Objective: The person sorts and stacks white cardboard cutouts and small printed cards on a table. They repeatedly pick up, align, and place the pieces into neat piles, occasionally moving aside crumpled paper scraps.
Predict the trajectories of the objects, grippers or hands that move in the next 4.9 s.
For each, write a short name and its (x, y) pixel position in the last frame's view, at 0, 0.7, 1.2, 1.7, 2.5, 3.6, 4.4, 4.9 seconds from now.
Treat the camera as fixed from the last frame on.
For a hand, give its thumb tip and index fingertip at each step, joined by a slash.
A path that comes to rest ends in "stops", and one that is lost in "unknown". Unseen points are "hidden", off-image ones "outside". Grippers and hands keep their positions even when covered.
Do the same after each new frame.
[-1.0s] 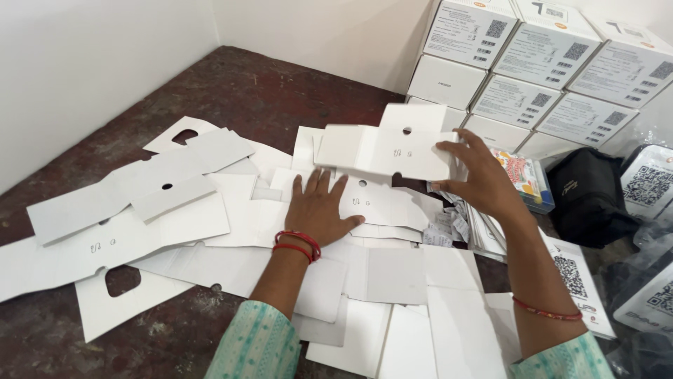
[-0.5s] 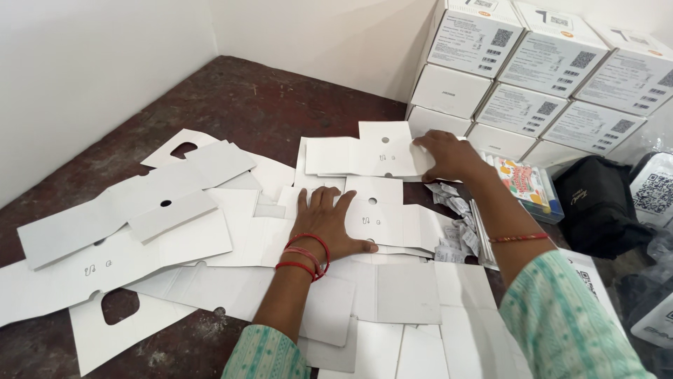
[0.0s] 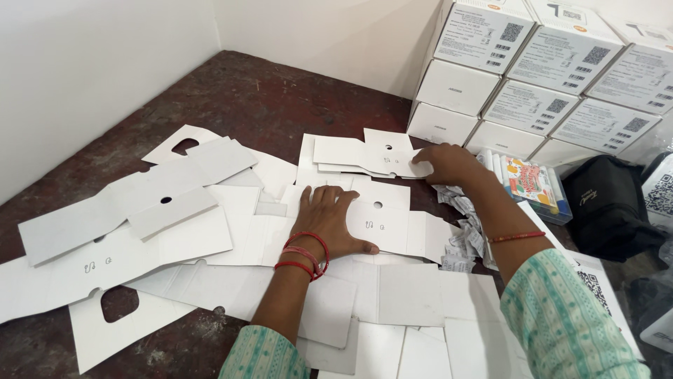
white cardboard cutout with round hole: (381, 157) (384, 151) (394, 164) (394, 164) hidden hidden hidden hidden
white cardboard cutout with round hole: (379, 222) (379, 222) (374, 198) (442, 148) (377, 147) (398, 174) (398, 174) hidden
white creased cardboard cutout: hidden hidden hidden (381, 219) (381, 219) (378, 205) (453, 137) (394, 152)
left hand: (375, 256)/(352, 196) (379, 254)/(353, 203) (373, 227)/(341, 173) (401, 254)/(377, 197) (400, 261)/(377, 203) (379, 216)/(366, 205) (381, 232)/(356, 202) (379, 225)/(345, 198)
right hand: (432, 180)/(417, 161) (411, 181)/(414, 179) (420, 236)/(405, 168) (468, 166)/(495, 142) (414, 172)/(418, 145) (406, 242)/(401, 187) (469, 160)/(515, 117) (430, 185)/(452, 156)

